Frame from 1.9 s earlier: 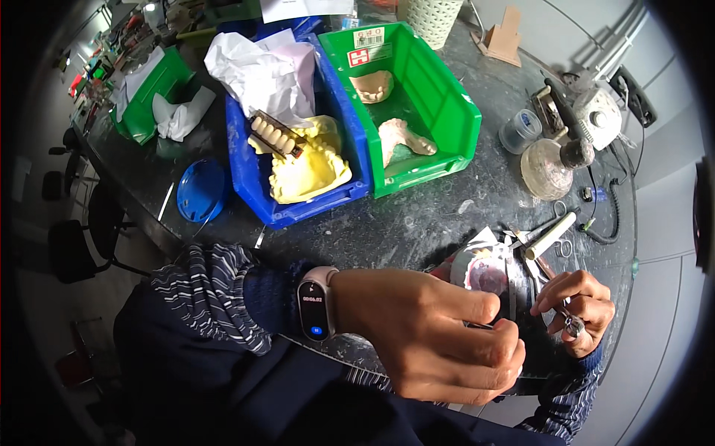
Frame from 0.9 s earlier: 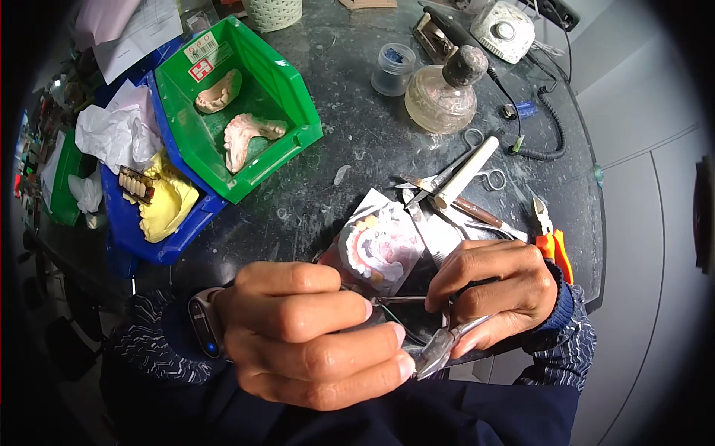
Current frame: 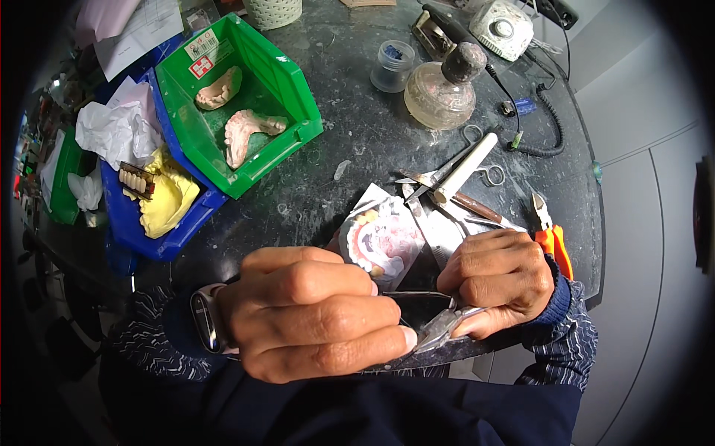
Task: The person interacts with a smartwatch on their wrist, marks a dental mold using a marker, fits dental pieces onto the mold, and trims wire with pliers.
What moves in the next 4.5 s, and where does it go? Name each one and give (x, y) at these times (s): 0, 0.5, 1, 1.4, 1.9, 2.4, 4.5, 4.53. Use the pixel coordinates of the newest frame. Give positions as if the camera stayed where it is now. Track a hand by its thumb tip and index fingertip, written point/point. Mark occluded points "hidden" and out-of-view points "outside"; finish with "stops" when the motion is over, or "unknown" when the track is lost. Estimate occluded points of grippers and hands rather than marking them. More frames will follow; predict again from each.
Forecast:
white dental mold with pink gums: (380, 239) (380, 239) (380, 239) (380, 239) (380, 239) (380, 239) (414, 272) (414, 272)
silver bending pliers: (440, 328) (442, 327) (442, 332) (440, 334) (480, 174) (485, 166) stops
left hand: (380, 327)/(407, 325) (382, 327)/(408, 325) (393, 341)/(401, 352) (390, 335)/(403, 349) (384, 294)/(392, 281) (386, 293)/(388, 276) (402, 308)/(416, 249) (402, 307)/(416, 248)
right hand: (442, 336)/(474, 302) (443, 334)/(473, 299) (447, 340)/(465, 308) (450, 346)/(466, 307) (489, 192)/(505, 187) (424, 295)/(430, 277) (423, 281)/(450, 274) (422, 281)/(449, 274)

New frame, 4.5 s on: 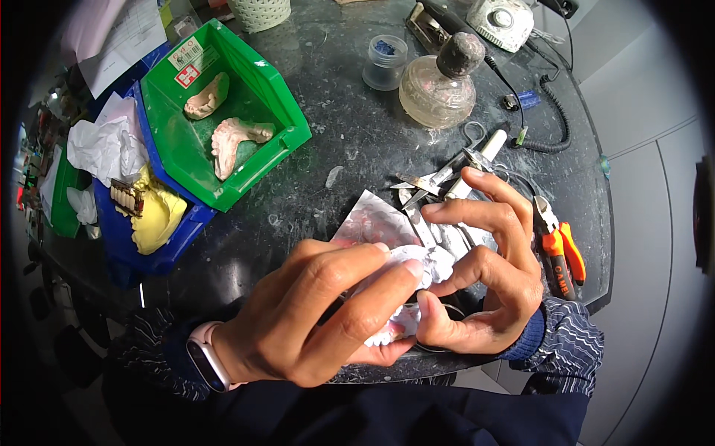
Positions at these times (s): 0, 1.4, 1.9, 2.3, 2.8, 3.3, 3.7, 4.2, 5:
white dental mold with pink gums: (409, 288) hidden hidden (393, 257) (375, 279) (377, 285) (378, 284) (382, 291) (389, 301)
left hand: (398, 322)/(410, 265) (411, 281)/(419, 231) (408, 261)/(405, 209) (409, 296)/(394, 198) (398, 324)/(386, 224) (402, 347)/(378, 234) (401, 347)/(381, 235) (400, 329)/(396, 251) (391, 314)/(396, 276)
right hand: (421, 294)/(449, 286) (372, 413)/(371, 419) (356, 420)/(368, 435) (558, 193)/(529, 194) (414, 261)/(426, 247) (403, 270)/(412, 264) (407, 265)/(422, 271) (427, 280)/(425, 253) (422, 283)/(425, 270)

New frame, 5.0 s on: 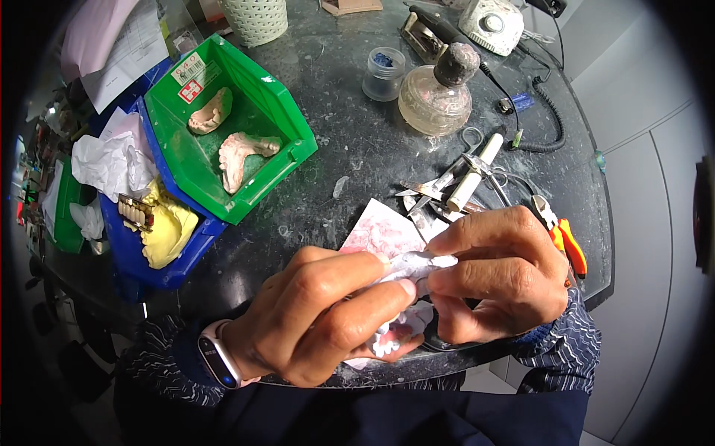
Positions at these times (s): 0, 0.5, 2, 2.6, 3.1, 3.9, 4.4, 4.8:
white dental mold with pink gums: (402, 301) (404, 306) (377, 285) (378, 273) (416, 286) (421, 293) hidden hidden
white marker: (476, 172) (476, 172) (476, 172) (476, 172) (479, 174) (534, 103) outside outside
left hand: (403, 314)/(407, 277) (408, 320)/(414, 273) (406, 344)/(375, 226) (405, 336)/(366, 213) (408, 318)/(420, 245) (410, 328)/(421, 243) (420, 313)/(417, 227) (405, 271)/(406, 229)
right hand: (431, 283)/(434, 270) (428, 291)/(438, 280) (485, 183)/(487, 174) (506, 155)/(488, 141) (525, 145)/(506, 131) (526, 132)/(524, 117) (472, 292)/(493, 278) (302, 391)/(262, 390)

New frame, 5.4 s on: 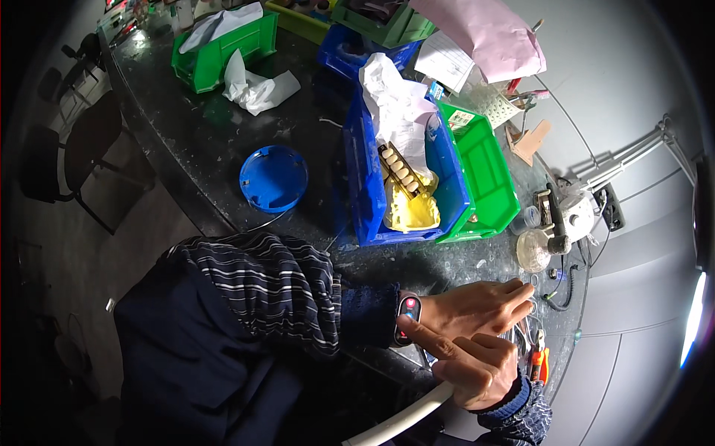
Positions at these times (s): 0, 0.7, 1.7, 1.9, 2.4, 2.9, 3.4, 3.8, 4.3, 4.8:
white marker: (404, 418) (419, 412) (423, 420) (430, 415) (439, 413) (449, 408) (595, 309) (592, 265) (599, 279) (593, 320)
left hand: (503, 325)/(509, 308) (500, 328)/(510, 310) (507, 336)/(507, 313) (507, 337)/(508, 314) (506, 330)/(511, 313) (505, 329)/(512, 313) (480, 344)/(515, 313) (477, 341)/(514, 309) stops
right hand: (435, 361)/(442, 364) (443, 365)/(454, 371) (444, 373)/(461, 372) (447, 375)/(466, 374) (445, 377)/(468, 371) (452, 372)/(472, 372) (580, 334)/(574, 303) (585, 285)/(588, 261) (604, 306)/(608, 289) (634, 315)/(628, 301)

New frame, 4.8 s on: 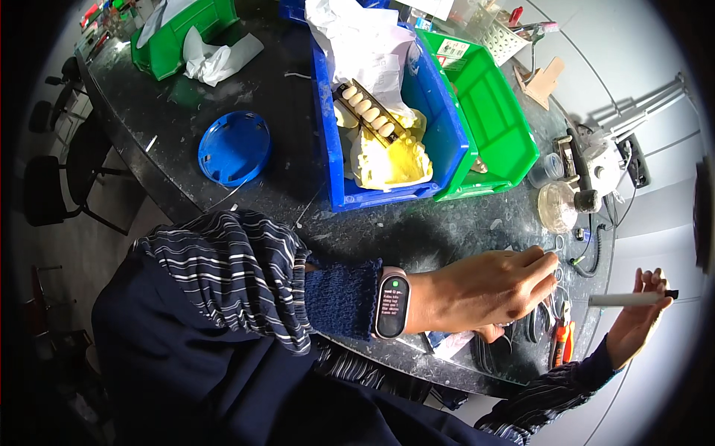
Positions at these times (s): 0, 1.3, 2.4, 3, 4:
white dental mold with pink gums: hidden (507, 317) (510, 299) (515, 313) (466, 355)
white marker: (628, 299) (577, 259) (533, 331) (546, 315) (542, 310)
black marker cap: (671, 294) (576, 252) (522, 330) (537, 312) (530, 305)
pink-stained paper card: (450, 343) (450, 343) (450, 343) hidden (492, 259)
steel wire cutters: hidden (492, 351) (492, 351) hidden (508, 277)
wooden-handled knife: hidden (547, 286) (547, 286) hidden (549, 265)
large dark blue wax strip: hidden hidden (444, 335) hidden (471, 275)
left hand: (492, 317)/(533, 282) (482, 331)/(516, 282) (494, 313)/(527, 257) (497, 325)/(542, 269) (445, 370)/(488, 333)
right hand: (669, 296)/(663, 277) (570, 260)/(577, 235) (509, 338)/(523, 328) (526, 319)/(538, 318) (528, 314)/(539, 305)

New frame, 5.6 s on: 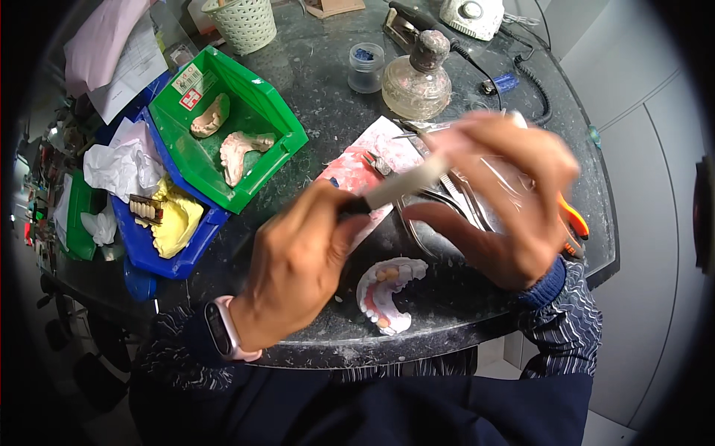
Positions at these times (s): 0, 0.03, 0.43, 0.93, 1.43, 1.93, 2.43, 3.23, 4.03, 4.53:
white marker: (411, 178) (433, 144) (492, 233) (481, 327) (564, 269) (583, 199) (469, 302) (467, 293) (475, 292) (477, 291)
black marker cap: (353, 207) (340, 199) (365, 223) (340, 250) (322, 268) hidden hidden hidden hidden hidden
left hand: (368, 218)/(353, 201) (357, 207)/(343, 197) (383, 236)/(376, 210) (373, 292)/(356, 290) (350, 281)/(330, 284) (334, 232)/(340, 190) (387, 334)/(405, 238) (400, 327)/(407, 247) (401, 320)/(413, 249) (401, 319)/(410, 253)
right hand: (435, 225)/(473, 158) (451, 241)/(547, 155) (429, 257)/(423, 223) (387, 320)/(396, 321) (512, 334)/(499, 278) (546, 185)/(544, 140) (413, 290)/(457, 291) (413, 279)/(457, 281) (417, 278)/(464, 278) (419, 277)/(468, 276)

